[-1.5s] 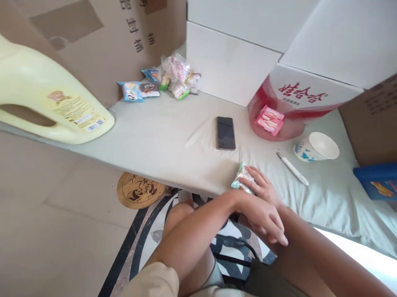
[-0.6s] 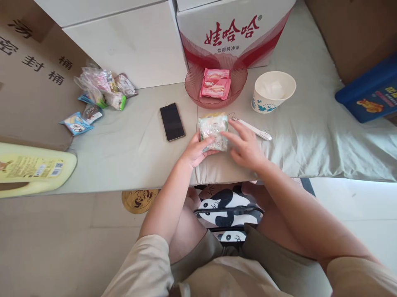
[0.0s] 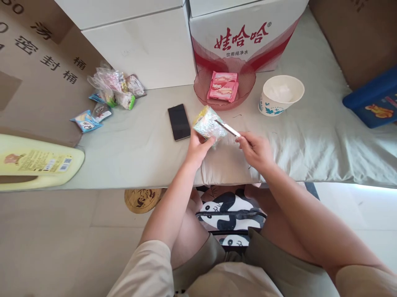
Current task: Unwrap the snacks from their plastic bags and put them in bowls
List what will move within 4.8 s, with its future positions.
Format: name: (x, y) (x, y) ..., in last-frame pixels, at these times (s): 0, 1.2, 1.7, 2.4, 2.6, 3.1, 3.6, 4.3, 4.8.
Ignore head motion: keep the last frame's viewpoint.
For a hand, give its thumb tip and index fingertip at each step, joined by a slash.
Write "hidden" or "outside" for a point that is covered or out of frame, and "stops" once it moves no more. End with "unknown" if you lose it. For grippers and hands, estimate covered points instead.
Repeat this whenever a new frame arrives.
green and yellow snack packets: (208, 123) (226, 144) (227, 141) (224, 145) (223, 153) (220, 155) (220, 154) (266, 116) (216, 91)
clear plastic wrapper: (210, 125) (227, 144) (223, 139) (223, 144) (220, 157) (216, 164) (212, 164) (212, 152) (221, 160)
white utility knife: (230, 130) (253, 135) stops
left hand: (218, 137)/(206, 122) (221, 148)/(222, 140) (199, 135)/(194, 133) (194, 144)/(196, 147) (197, 148)/(197, 151) (203, 138)/(202, 144) (195, 136)/(188, 146) (188, 135)/(184, 144) (207, 141)/(190, 151)
right hand: (239, 136)/(233, 138) (239, 145)/(234, 128) (265, 137)/(260, 133) (247, 162)/(241, 162) (243, 161)/(238, 163) (229, 160)/(227, 145) (227, 162)/(226, 147) (254, 130)/(263, 118) (242, 95)/(241, 95)

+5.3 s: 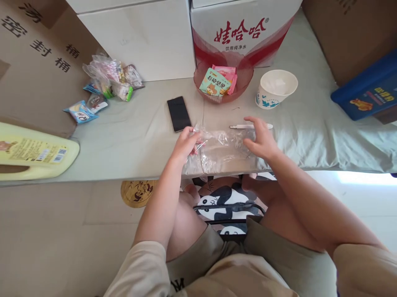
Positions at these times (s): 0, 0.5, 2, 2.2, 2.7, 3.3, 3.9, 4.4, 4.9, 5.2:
clear plastic wrapper: (220, 151) (226, 136) (224, 142) (222, 141) (230, 132) (228, 132) (231, 170) (228, 141) (224, 145) (227, 151)
left hand: (202, 133)/(198, 133) (189, 114)/(190, 125) (197, 133)/(192, 125) (196, 139)/(195, 133) (190, 121)/(183, 128) (199, 119)/(194, 125) (219, 137)/(211, 147) (226, 133)/(224, 131) (218, 134)/(203, 114) (220, 143)/(216, 122)
right hand: (245, 140)/(240, 123) (267, 123)/(263, 120) (256, 133)/(256, 122) (256, 136)/(254, 128) (273, 124)/(279, 131) (258, 124)/(264, 126) (255, 139)/(252, 131) (241, 127)/(243, 127) (241, 140)/(238, 128) (240, 140)/(238, 136)

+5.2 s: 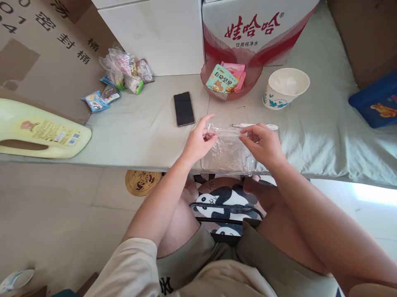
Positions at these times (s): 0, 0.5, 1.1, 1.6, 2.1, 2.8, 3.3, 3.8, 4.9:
clear plastic wrapper: (226, 148) (230, 148) (229, 140) (229, 128) (237, 131) (272, 61) (282, 71) (294, 82) hidden
clear plastic wrapper: (121, 62) (121, 62) (121, 62) (121, 62) (121, 62) (121, 62) (121, 62) (121, 62) (111, 66)
left hand: (219, 139)/(217, 118) (215, 135)/(213, 133) (220, 134)/(217, 132) (217, 125)/(210, 123) (240, 131)/(236, 126) (266, 76)/(266, 71) unknown
right hand: (240, 138)/(239, 133) (249, 130)/(250, 133) (242, 132)/(241, 129) (239, 127)/(245, 117) (241, 131)/(240, 136) (253, 123)/(249, 123) (257, 117)/(253, 119) (235, 130)/(233, 129) (115, 74)/(114, 59)

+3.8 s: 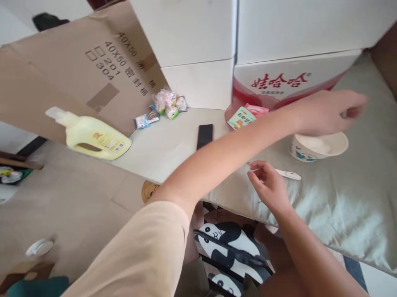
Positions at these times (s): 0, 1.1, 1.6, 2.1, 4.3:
white utility knife: (282, 173) (282, 173) (282, 173) (282, 173) (268, 170)
red and yellow snack packets: (165, 100) (162, 100) (211, 129) (226, 153) (223, 143)
clear plastic wrapper: (164, 99) (160, 99) (209, 121) (226, 148) (224, 143)
left hand: (327, 117)/(330, 115) (193, 141)/(187, 150) (203, 144)/(207, 141) (231, 164)/(229, 145) (229, 155)/(218, 132)
right hand: (250, 172)/(249, 169) (161, 105)/(164, 94) (213, 147)/(230, 131) (245, 173)/(249, 158) (265, 174)/(263, 175)

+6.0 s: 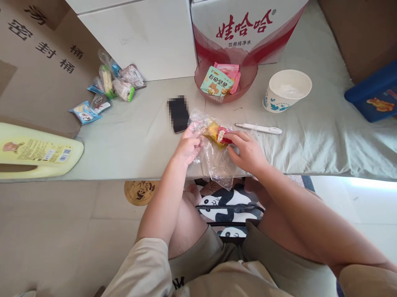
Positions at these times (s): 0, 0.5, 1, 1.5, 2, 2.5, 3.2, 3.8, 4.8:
red and yellow snack packets: (219, 134) (241, 128) (344, 74) (238, 61) (237, 66) stops
clear plastic wrapper: (214, 151) (220, 145) (220, 145) (224, 146) (216, 143) (230, 157) (235, 161) (230, 160) (218, 164)
left hand: (200, 143)/(202, 120) (198, 141)/(201, 120) (197, 137)/(195, 121) (199, 137)/(198, 119) (189, 143)/(190, 124) (206, 156)/(213, 147) (202, 146)/(210, 145) (204, 149)/(206, 150) (187, 121)/(204, 125)
right hand: (227, 147)/(220, 139) (238, 139)/(239, 117) (325, 83)/(330, 63) (238, 56)/(245, 44) (234, 160)/(228, 142) (256, 162)/(238, 158) (260, 150)/(248, 147) (257, 147)/(253, 149) (214, 160)/(222, 161)

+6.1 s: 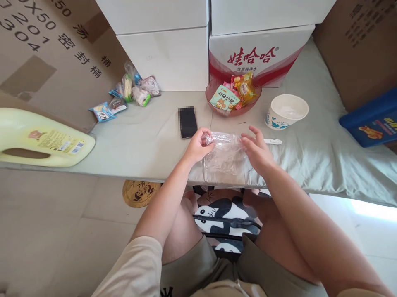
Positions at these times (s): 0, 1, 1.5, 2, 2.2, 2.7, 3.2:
clear plastic wrapper: (225, 155) (228, 150) (233, 140) (229, 142) (231, 143) (303, 95) hidden
left hand: (217, 146)/(209, 136) (208, 138)/(208, 143) (212, 137)/(208, 135) (231, 140)/(227, 135) (234, 143)/(228, 135) (230, 142)/(228, 137) (233, 142)/(231, 140)
right hand: (241, 138)/(246, 128) (247, 138)/(241, 145) (243, 138)/(245, 140) (233, 143)/(238, 138) (233, 144)/(238, 136) (304, 103)/(306, 99) unknown

